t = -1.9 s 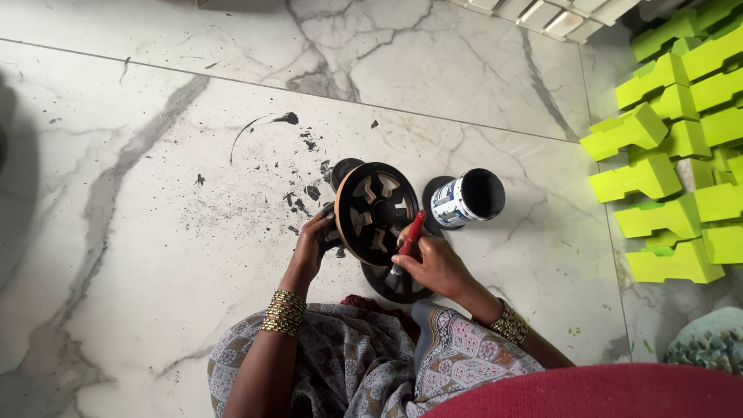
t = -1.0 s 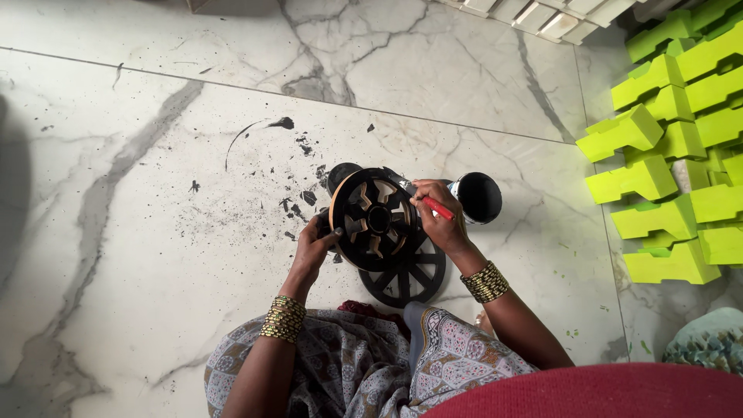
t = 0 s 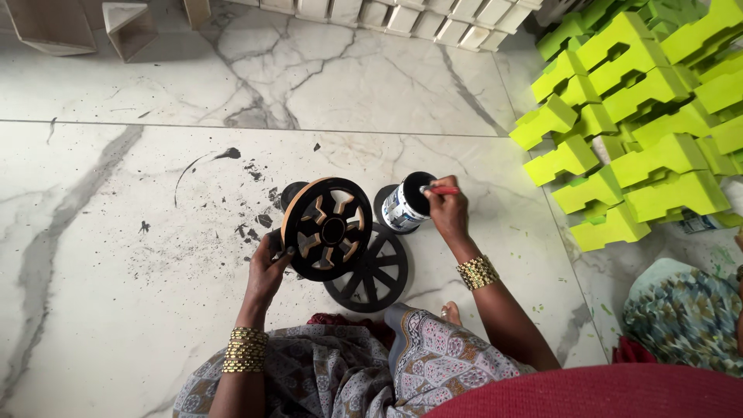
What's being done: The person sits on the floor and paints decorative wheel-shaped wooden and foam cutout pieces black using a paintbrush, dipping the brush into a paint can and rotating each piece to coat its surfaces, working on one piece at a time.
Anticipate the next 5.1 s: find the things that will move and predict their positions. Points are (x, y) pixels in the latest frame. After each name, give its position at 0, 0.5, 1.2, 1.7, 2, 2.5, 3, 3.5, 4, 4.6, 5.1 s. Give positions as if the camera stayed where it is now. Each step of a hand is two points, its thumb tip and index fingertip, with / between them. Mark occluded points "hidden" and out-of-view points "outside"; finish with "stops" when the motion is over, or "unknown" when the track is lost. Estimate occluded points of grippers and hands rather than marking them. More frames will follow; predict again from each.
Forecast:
red-handled paintbrush: (437, 190) (479, 210) (427, 195) (394, 209) (360, 230) (380, 208) (393, 207) (399, 200) (363, 223) (395, 208) (407, 218)
right hand: (427, 190)/(436, 187) (487, 208)/(496, 213) (426, 197)/(437, 193) (387, 210)/(394, 208) (352, 235)/(360, 237) (375, 212)/(380, 211) (384, 209)/(391, 205) (391, 203)/(399, 198) (354, 230)/(365, 229) (390, 210)/(396, 208) (398, 218)/(408, 217)

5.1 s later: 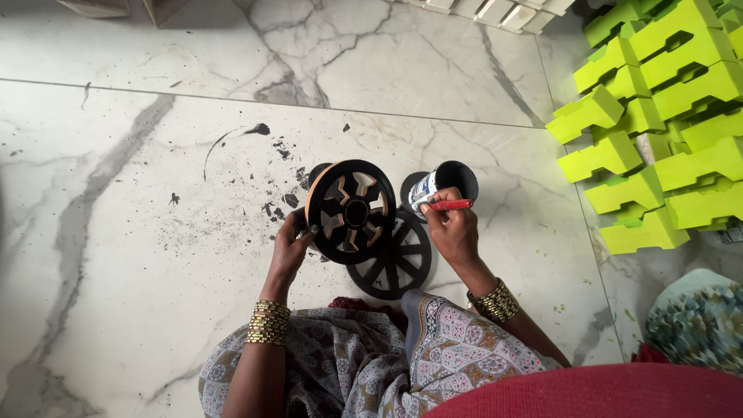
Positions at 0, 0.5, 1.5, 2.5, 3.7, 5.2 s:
red-handled paintbrush: (434, 207) (434, 214) (398, 191) (374, 250) (378, 229) (493, 189)
right hand: (425, 206)/(436, 206) (427, 214)/(440, 211) (391, 197)/(398, 192) (367, 260)/(376, 249) (382, 231)/(379, 237) (483, 187)/(494, 181)

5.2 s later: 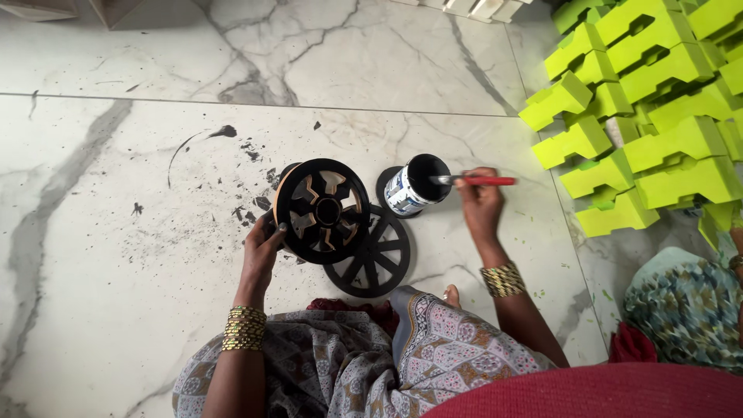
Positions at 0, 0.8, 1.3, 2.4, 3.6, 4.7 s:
red-handled paintbrush: (468, 180) (491, 200) (443, 197) (388, 221) (378, 216) (368, 212)
right hand: (458, 178)/(469, 172) (503, 196)/(504, 200) (455, 197)/(462, 193) (382, 226)/(388, 221) (371, 226)/(378, 220) (360, 220)/(367, 216)

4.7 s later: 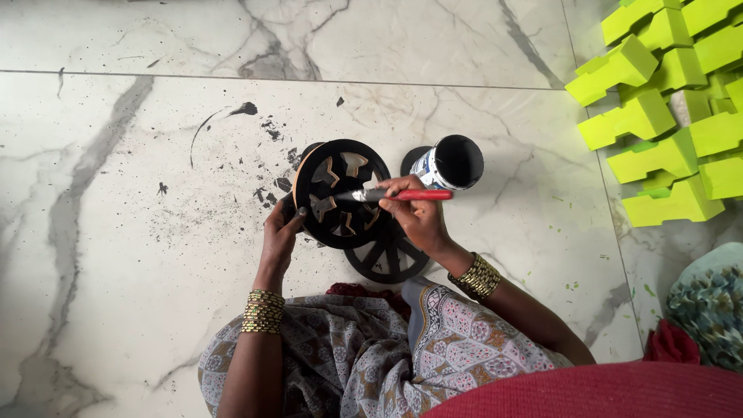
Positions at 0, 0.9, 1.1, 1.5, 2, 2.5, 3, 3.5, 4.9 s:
red-handled paintbrush: (392, 195) (400, 203) (397, 190) (407, 197) (408, 198) (405, 199) (398, 208) (411, 240) (420, 216)
right hand: (384, 203)/(391, 199) (387, 205)/(398, 196) (386, 196)/(397, 188) (397, 198)/(408, 192) (398, 201)/(410, 194) (393, 204)/(402, 197) (388, 211)/(397, 204) (408, 246)/(414, 242) (419, 222)/(424, 217)

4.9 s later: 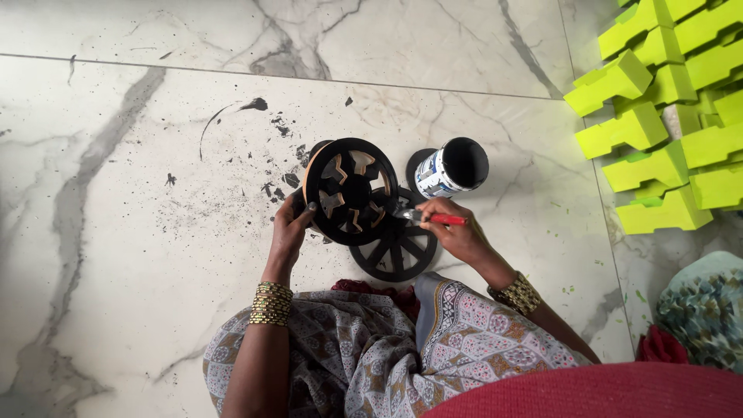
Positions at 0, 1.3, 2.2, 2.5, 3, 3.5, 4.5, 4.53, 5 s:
red-handled paintbrush: (424, 217) (395, 196) (395, 204) (400, 203) (403, 226) (384, 243) (402, 172) (395, 178) (442, 185)
right hand: (422, 222)/(427, 218) (389, 198)/(395, 195) (386, 209)/(394, 206) (392, 208)/(400, 205) (395, 233)/(404, 232) (379, 248)/(387, 245) (392, 176)/(399, 171) (386, 181)/(394, 176) (431, 190)/(440, 186)

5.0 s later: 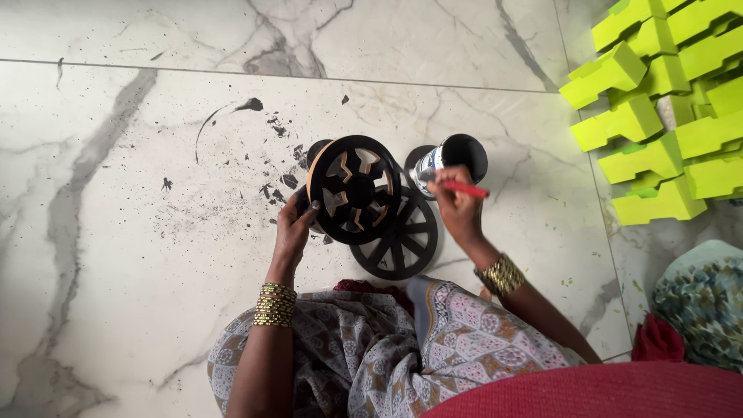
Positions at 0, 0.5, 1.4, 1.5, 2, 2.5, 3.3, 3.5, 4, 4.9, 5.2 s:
red-handled paintbrush: (441, 181) (436, 206) (442, 194) (438, 208) (428, 228) (434, 183) (375, 187) (379, 231) (391, 236) (431, 209) (435, 205)
left hand: (317, 204)/(317, 190) (315, 203)/(316, 190) (316, 203)/(316, 188) (316, 203)/(316, 188) (315, 203)/(315, 190) (315, 204)/(316, 192) (307, 202)/(314, 194) (286, 197)/(312, 197) (293, 198)/(308, 198) (306, 207)/(305, 196) (303, 207)/(302, 196)
right hand: (430, 186)/(438, 182) (430, 212)/(437, 207) (440, 200)/(443, 201) (436, 210)/(436, 214) (431, 227)/(426, 233) (430, 188)/(435, 188) (367, 194)/(375, 193) (370, 240)/(379, 236) (389, 247)/(394, 240) (423, 213)/(429, 208) (427, 212)/(433, 206)

